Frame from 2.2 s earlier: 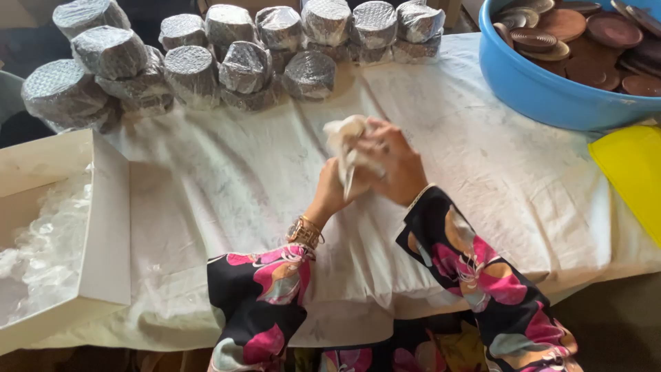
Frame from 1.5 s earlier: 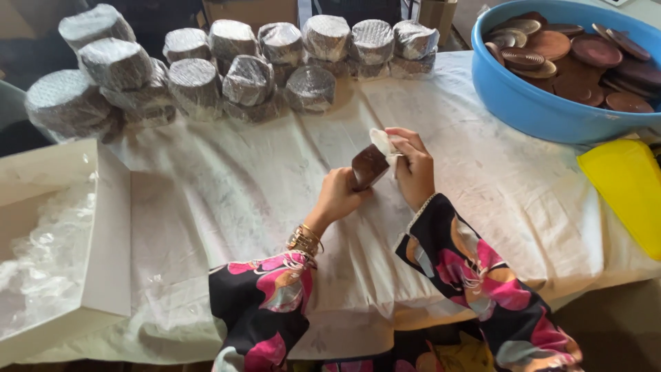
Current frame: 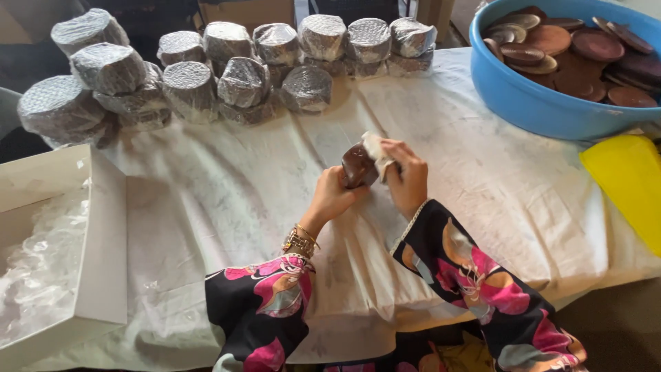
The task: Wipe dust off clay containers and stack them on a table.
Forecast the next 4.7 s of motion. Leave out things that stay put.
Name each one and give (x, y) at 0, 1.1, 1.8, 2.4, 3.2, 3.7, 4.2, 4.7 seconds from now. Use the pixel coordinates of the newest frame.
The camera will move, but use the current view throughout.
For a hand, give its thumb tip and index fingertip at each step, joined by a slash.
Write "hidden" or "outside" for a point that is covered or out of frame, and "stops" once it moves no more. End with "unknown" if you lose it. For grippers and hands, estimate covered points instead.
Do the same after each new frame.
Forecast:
brown clay container: (358, 166) (361, 161) (360, 171) (365, 189) (385, 162) (359, 166) (374, 179) (373, 175)
white wiping cloth: (377, 151) (350, 172) (369, 136) (381, 170) (408, 137) (367, 149) (384, 145) (384, 140)
left hand: (363, 188)/(357, 183) (363, 187)/(357, 181) (367, 191)/(355, 188) (374, 205)/(373, 186) (388, 187)/(369, 149) (376, 179)/(360, 161) (382, 210)/(377, 168) (383, 201)/(379, 181)
right hand: (390, 158)/(380, 144) (366, 172)/(350, 158) (363, 157)/(375, 130) (358, 182)/(382, 170) (413, 121)/(408, 146) (371, 157)/(369, 142) (391, 145)/(385, 146) (390, 143)/(386, 143)

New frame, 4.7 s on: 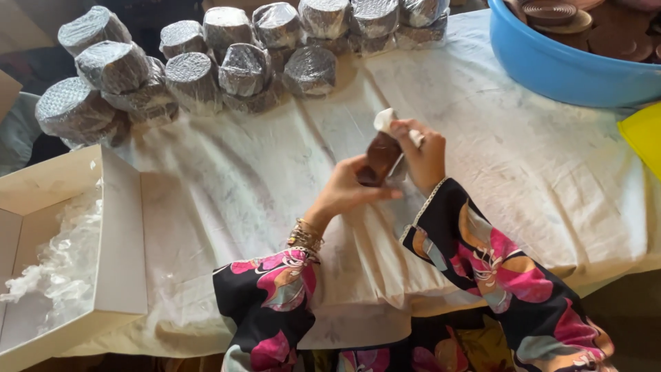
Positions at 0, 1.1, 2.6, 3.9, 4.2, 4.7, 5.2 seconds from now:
brown clay container: (380, 159) (370, 154) (380, 157) (351, 154) (372, 139) stops
white wiping cloth: (390, 122) (378, 124) (393, 129) (352, 138) (385, 119) (392, 115) (390, 152)
left hand: (390, 186)/(387, 165) (376, 174)/(356, 176) (385, 180)/(376, 174) (364, 161)/(360, 160) (372, 167)/(371, 161) (389, 164)/(340, 109) (384, 163)/(357, 112)
right hand: (397, 124)/(394, 125) (387, 128)/(382, 126) (397, 124)/(383, 129) (338, 168)/(347, 121) (365, 158)/(373, 123) (401, 126)/(372, 129) (389, 138)/(380, 139)

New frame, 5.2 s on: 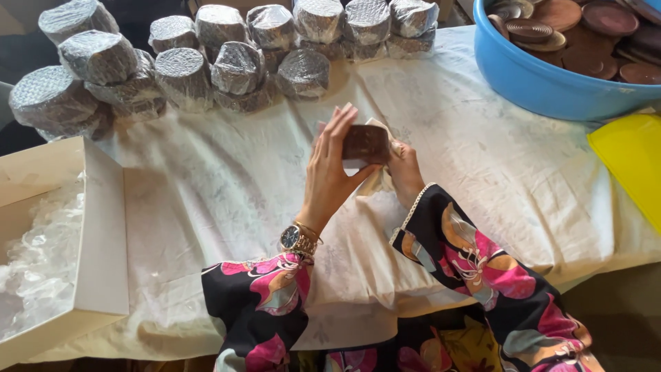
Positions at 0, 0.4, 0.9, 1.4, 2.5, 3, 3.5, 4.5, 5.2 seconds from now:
brown clay container: (365, 145) (364, 147) (358, 130) (347, 165) (363, 148) (365, 137) (359, 151) (347, 148) (344, 144)
white wiping cloth: (382, 155) (396, 149) (342, 149) (344, 147) (385, 156) (378, 189) (421, 129) (341, 154) (351, 156)
left hand: (379, 165)/(356, 113) (376, 167)/(334, 127) (352, 153)/(344, 141) (360, 165)/(346, 168) (373, 168)/(343, 109) (388, 172)/(334, 111) (326, 127)/(369, 136) (325, 134)/(356, 138) (322, 137)/(357, 132)
right hand: (382, 142)/(373, 142) (380, 153)/(384, 143) (350, 162)/(339, 144) (363, 152)/(358, 141) (390, 136)/(372, 140) (372, 154)/(365, 155) (439, 117)/(439, 113) (332, 197)/(336, 158) (341, 182)/(350, 164)

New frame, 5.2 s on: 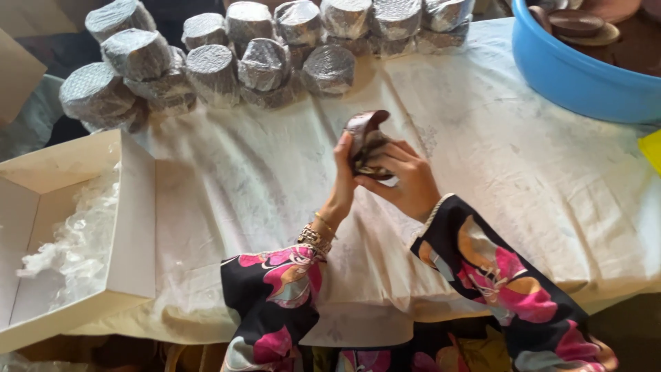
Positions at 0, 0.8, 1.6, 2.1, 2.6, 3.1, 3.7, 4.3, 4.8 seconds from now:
brown clay container: (366, 143) (366, 141) (373, 143) (378, 148) (388, 146) (379, 156) (376, 147) (373, 145) (369, 154)
white wiping cloth: (372, 155) (383, 161) (387, 162) (396, 153) (414, 166) (400, 137) (381, 167) (390, 169) (376, 173)
left hand: (344, 135)/(379, 131) (352, 145)/(368, 139) (368, 148)/(368, 134) (373, 152)/(367, 128) (401, 168)/(366, 121) (353, 133)/(390, 129) (356, 137)/(376, 127) (358, 145)/(370, 127) (342, 139)/(375, 128)
right hand: (361, 180)/(370, 163) (366, 170)/(383, 163) (370, 176)/(381, 150) (401, 144)/(394, 159) (407, 132)/(386, 132) (411, 133)/(412, 126) (359, 195)/(371, 140) (365, 187)/(369, 159) (358, 193)/(366, 148)

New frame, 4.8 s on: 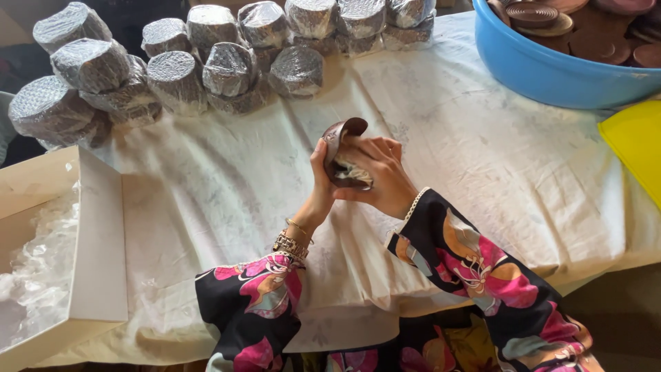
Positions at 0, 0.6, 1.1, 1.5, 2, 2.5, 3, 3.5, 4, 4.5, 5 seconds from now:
brown clay container: (347, 153) (354, 149) (350, 151) (349, 151) (342, 145) (353, 154) (348, 150) (352, 154) (361, 150) (370, 159) (323, 152)
white wiping cloth: (354, 173) (365, 169) (359, 164) (363, 172) (359, 167) (367, 173) (354, 169) (370, 167) (397, 146) (404, 144) (398, 153)
left hand: (318, 140)/(352, 127) (325, 140)/(366, 133) (323, 138)/(358, 130) (324, 140)/(357, 133) (330, 145)/(335, 127) (334, 142)/(349, 131) (326, 141)/(354, 135) (333, 147)/(342, 132) (377, 172)/(341, 121) (376, 169)/(349, 128) (288, 132)/(310, 141)
right hand: (337, 194)/(343, 148) (338, 188)/(357, 168) (338, 192)/(350, 145) (341, 192)/(362, 171) (339, 177)/(343, 134) (348, 172)/(352, 161) (343, 195)/(350, 150) (351, 196)/(352, 167) (383, 131)/(368, 132) (382, 133)/(377, 142) (396, 125)/(393, 151)

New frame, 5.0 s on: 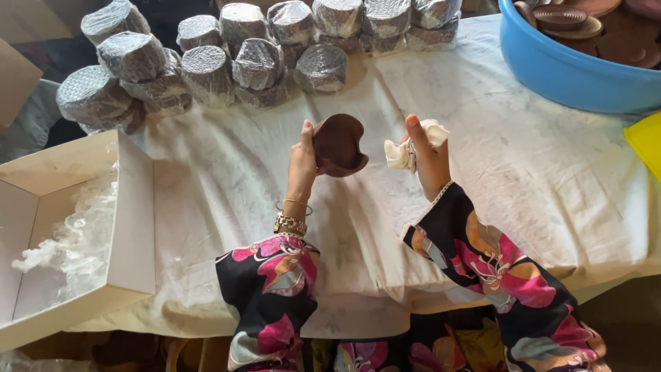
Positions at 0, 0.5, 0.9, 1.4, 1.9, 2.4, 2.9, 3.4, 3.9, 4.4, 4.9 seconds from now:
brown clay container: (339, 145) (318, 153) stops
white wiping cloth: (413, 146) (387, 148) (396, 169) hidden hidden hidden hidden hidden hidden hidden hidden
small dark clay lid: hidden hidden hidden hidden hidden hidden hidden hidden (551, 1) (475, 55) (443, 124)
pale-rimmed clay disc: hidden hidden hidden hidden (532, 18) (532, 18) (532, 18) outside (660, 33) stops
brown ribbed clay disc: (559, 16) (559, 16) (559, 16) (559, 16) (606, 7) (625, 14) stops
left hand: (305, 123)/(327, 134) (396, 172)/(362, 112) (381, 167)/(387, 157) (417, 205)/(392, 208) (414, 202)/(391, 210) (412, 208)/(389, 213) (411, 208)/(389, 212) (412, 206)/(389, 212) (413, 202)/(391, 209) (412, 195)/(392, 203) (413, 203)/(392, 209)
right hand: (413, 118)/(409, 144) (417, 115)/(378, 129) (413, 131)/(412, 112) (537, 34)/(532, 36) outside (513, 21)/outside outside outside (543, 29)/outside (491, 50)/(480, 40) (519, 16)/outside

